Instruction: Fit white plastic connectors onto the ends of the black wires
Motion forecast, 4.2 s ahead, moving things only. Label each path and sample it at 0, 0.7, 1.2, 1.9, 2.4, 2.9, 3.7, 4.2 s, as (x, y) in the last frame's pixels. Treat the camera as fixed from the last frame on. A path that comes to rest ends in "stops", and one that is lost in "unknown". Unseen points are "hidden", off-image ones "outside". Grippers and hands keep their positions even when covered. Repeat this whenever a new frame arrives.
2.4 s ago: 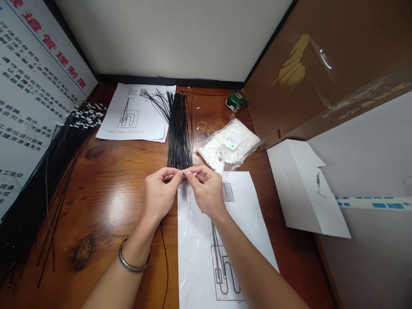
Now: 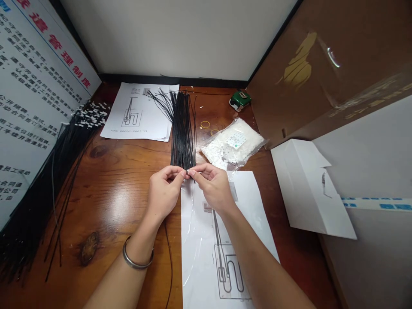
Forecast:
single black wire: (169, 249) (170, 249) (169, 250) (168, 249) (168, 249) (155, 254) (156, 254) (168, 250)

